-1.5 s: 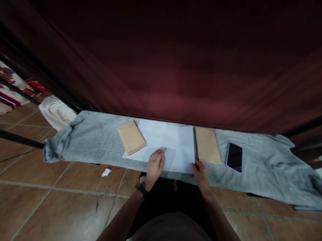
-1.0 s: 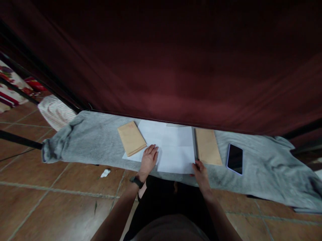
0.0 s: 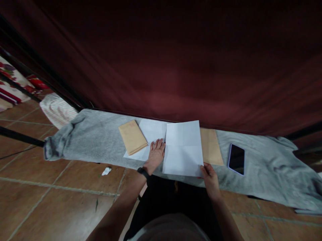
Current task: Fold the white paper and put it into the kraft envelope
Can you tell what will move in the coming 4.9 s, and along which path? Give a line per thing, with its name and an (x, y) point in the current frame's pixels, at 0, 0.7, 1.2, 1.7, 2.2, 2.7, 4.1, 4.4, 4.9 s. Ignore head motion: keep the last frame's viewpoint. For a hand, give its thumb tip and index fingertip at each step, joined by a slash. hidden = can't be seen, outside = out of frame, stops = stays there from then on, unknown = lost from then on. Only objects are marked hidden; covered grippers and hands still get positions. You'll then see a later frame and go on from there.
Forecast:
left hand: (162, 150)/(166, 144) (160, 147)/(164, 141) (158, 146)/(162, 141) (164, 156)/(165, 149) (174, 172)/(175, 163) (174, 171)/(175, 162) (172, 156)/(168, 145) (177, 153)/(177, 144) (174, 149)/(171, 139)
right hand: (201, 166)/(200, 165) (201, 167)/(200, 166) (195, 165)/(196, 165) (194, 164)/(195, 164) (193, 164)/(193, 163) (194, 166)/(195, 160) (188, 173)/(192, 161) (181, 157)/(182, 147) (181, 148)/(185, 141)

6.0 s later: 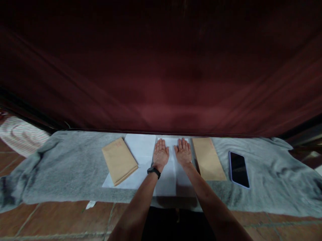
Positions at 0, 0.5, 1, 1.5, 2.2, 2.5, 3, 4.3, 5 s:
white paper sheet with crease lines: (175, 165) (175, 165) (175, 165) (175, 165) (175, 165) (175, 165) (175, 165) (175, 165) (175, 181)
left hand: (167, 148)/(164, 140) (170, 154)/(170, 145) (171, 152)/(168, 144) (172, 149)/(171, 142) (168, 149)/(168, 143) (173, 177)/(172, 165) (164, 186)/(161, 172) (158, 197)/(168, 187) (160, 218)/(165, 213)
right hand: (176, 147)/(180, 140) (174, 151)/(174, 144) (176, 152)/(179, 145) (177, 150)/(178, 142) (180, 149)/(182, 143) (175, 177)/(173, 165) (184, 184)/(186, 171) (187, 200)/(186, 186) (198, 210)/(190, 206)

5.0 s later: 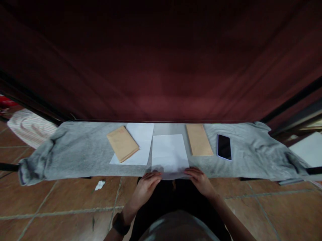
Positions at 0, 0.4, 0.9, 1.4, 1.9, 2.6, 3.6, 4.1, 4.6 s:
left hand: (158, 181)/(162, 178) (154, 172)/(157, 171) (154, 161)/(155, 164) (153, 155)/(151, 156) (154, 150)/(152, 152) (155, 150)/(152, 151) (174, 173)/(170, 159) (169, 171)/(163, 157) (162, 168)/(156, 157)
right hand: (188, 176)/(182, 173) (188, 173)/(184, 172) (187, 160)/(186, 162) (184, 155)/(185, 155) (182, 149)/(184, 149) (171, 156)/(172, 147) (169, 163)/(167, 154) (174, 169)/(176, 157) (180, 170)/(185, 158)

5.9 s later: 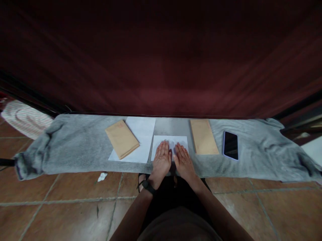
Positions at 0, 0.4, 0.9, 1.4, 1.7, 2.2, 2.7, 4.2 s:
white paper sheet with crease lines: (170, 148) (170, 148) (170, 148) (170, 148) (170, 148) (170, 148) (170, 148) (175, 142)
left hand: (168, 154)/(167, 143) (167, 149)/(167, 139) (163, 145)/(159, 137) (170, 147)/(170, 139) (167, 145)/(165, 137) (164, 147)/(160, 139) (165, 160)/(162, 150) (158, 151)/(159, 147)
right hand: (174, 157)/(175, 146) (171, 149)/(173, 141) (178, 147)/(185, 138) (171, 146)/(171, 138) (173, 145)/(177, 137) (178, 146)/(184, 137) (176, 161)/(181, 149) (184, 151)/(178, 144)

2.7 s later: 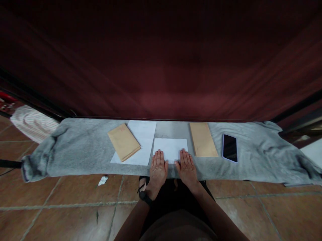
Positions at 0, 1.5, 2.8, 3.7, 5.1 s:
white paper sheet with crease lines: (171, 151) (175, 144) (173, 151) stops
left hand: (166, 163)/(163, 152) (158, 152)/(160, 150) (164, 164)/(161, 154) (171, 170)/(163, 157) (167, 159)/(166, 148)
right hand: (176, 163)/(181, 151) (183, 153)/(178, 146) (173, 171)/(173, 159) (181, 171)/(185, 158) (178, 163)/(181, 152)

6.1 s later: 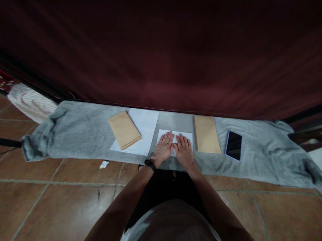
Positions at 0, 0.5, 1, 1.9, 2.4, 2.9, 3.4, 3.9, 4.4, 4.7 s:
left hand: (171, 145)/(174, 135) (166, 141)/(165, 132) (173, 144)/(173, 136) (169, 152)/(169, 141) (167, 160)/(164, 148) (169, 165)/(169, 153) (167, 164)/(165, 152) (173, 150)/(174, 141) (168, 154)/(167, 143) (166, 158)/(167, 148)
right hand: (176, 145)/(177, 137) (178, 144)/(184, 136) (175, 143)/(175, 135) (176, 152)/(179, 142) (180, 162)/(186, 151) (179, 166)/(183, 154) (182, 168)/(187, 156) (176, 152)/(176, 143) (181, 140)/(181, 132) (182, 137)/(181, 133)

